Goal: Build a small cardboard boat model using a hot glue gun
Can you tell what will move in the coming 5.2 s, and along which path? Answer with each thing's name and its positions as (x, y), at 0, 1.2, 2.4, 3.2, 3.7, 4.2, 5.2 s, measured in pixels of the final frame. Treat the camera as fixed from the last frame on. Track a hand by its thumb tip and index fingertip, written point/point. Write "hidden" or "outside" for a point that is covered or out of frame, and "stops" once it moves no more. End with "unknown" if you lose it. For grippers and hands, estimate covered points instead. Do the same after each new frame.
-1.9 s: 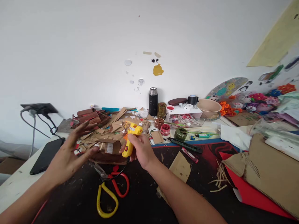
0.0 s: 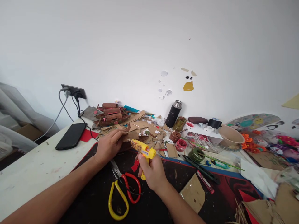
yellow hot glue gun: (144, 151) (142, 153) (142, 153) (139, 155) (138, 156) (143, 153) (144, 152)
right hand: (137, 153)/(136, 163) (135, 155)/(139, 171) (136, 156)/(139, 171) (133, 159)/(138, 172) (132, 159)/(137, 173) (136, 156)/(140, 171) (137, 155)/(141, 172)

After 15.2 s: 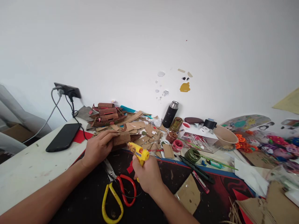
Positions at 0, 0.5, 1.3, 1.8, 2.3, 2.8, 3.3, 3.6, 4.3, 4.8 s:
yellow hot glue gun: (139, 153) (137, 154) (135, 156) (133, 158) (131, 159) (128, 161) (116, 173) (93, 181) (39, 200) (68, 196)
cardboard boat model: (120, 142) (121, 142) (122, 142) (123, 142) (123, 143) (122, 142) (110, 130) (106, 128) (109, 143) (125, 155)
left hand: (110, 137)/(118, 136) (112, 138)/(119, 136) (113, 139)/(120, 137) (114, 139)/(121, 137) (114, 139)/(122, 137) (113, 139)/(120, 136) (99, 125)/(102, 120) (96, 118)/(96, 116) (105, 126)/(105, 126) (130, 140)/(127, 136)
right hand: (133, 157)/(136, 171) (131, 158)/(135, 171) (128, 161)/(133, 173) (127, 163)/(130, 176) (125, 164)/(127, 177) (124, 167)/(129, 177) (115, 179)/(121, 179) (95, 194)/(108, 178) (56, 201)/(75, 184) (144, 139)/(141, 147)

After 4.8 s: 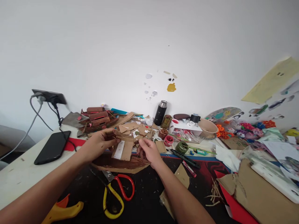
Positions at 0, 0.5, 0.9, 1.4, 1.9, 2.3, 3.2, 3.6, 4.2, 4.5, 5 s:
cardboard boat model: (121, 156) (130, 156) (137, 150) (135, 150) (131, 142) (128, 143) (127, 148) stops
left hand: (125, 142)/(121, 138) (136, 144)/(133, 140) (119, 146)/(111, 138) (133, 163)/(129, 154) (131, 144)/(129, 138) (125, 142)/(123, 135) (128, 145)/(127, 135) (129, 147)/(129, 141) (134, 149)/(130, 137) stops
right hand: (138, 139)/(136, 146) (138, 144)/(138, 146) (145, 138)/(146, 142) (147, 137)/(148, 141) (144, 139)/(142, 139) (143, 141)/(137, 141) (138, 142)/(135, 141) (134, 146)/(132, 147) (132, 148)/(132, 150) (132, 149)/(132, 151) (131, 150)/(133, 153)

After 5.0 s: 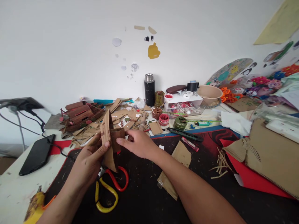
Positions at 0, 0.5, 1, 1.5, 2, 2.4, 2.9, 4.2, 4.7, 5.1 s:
cardboard boat model: (112, 140) (109, 138) (105, 135) (109, 136) (108, 134) (109, 135) (107, 136) (111, 138) stops
left hand: (113, 141)/(111, 128) (108, 138)/(108, 127) (107, 137)/(102, 128) (113, 139)/(106, 129) (112, 139)/(105, 128) (112, 140)/(108, 132) (110, 139)/(108, 133) (109, 138)/(112, 132) stops
right hand: (115, 141)/(122, 143) (120, 130)/(123, 128) (118, 131)/(125, 136) (120, 133)/(126, 139) (119, 134)/(126, 140) (119, 135)/(125, 140) (120, 133)/(124, 140) (119, 132)/(122, 131) stops

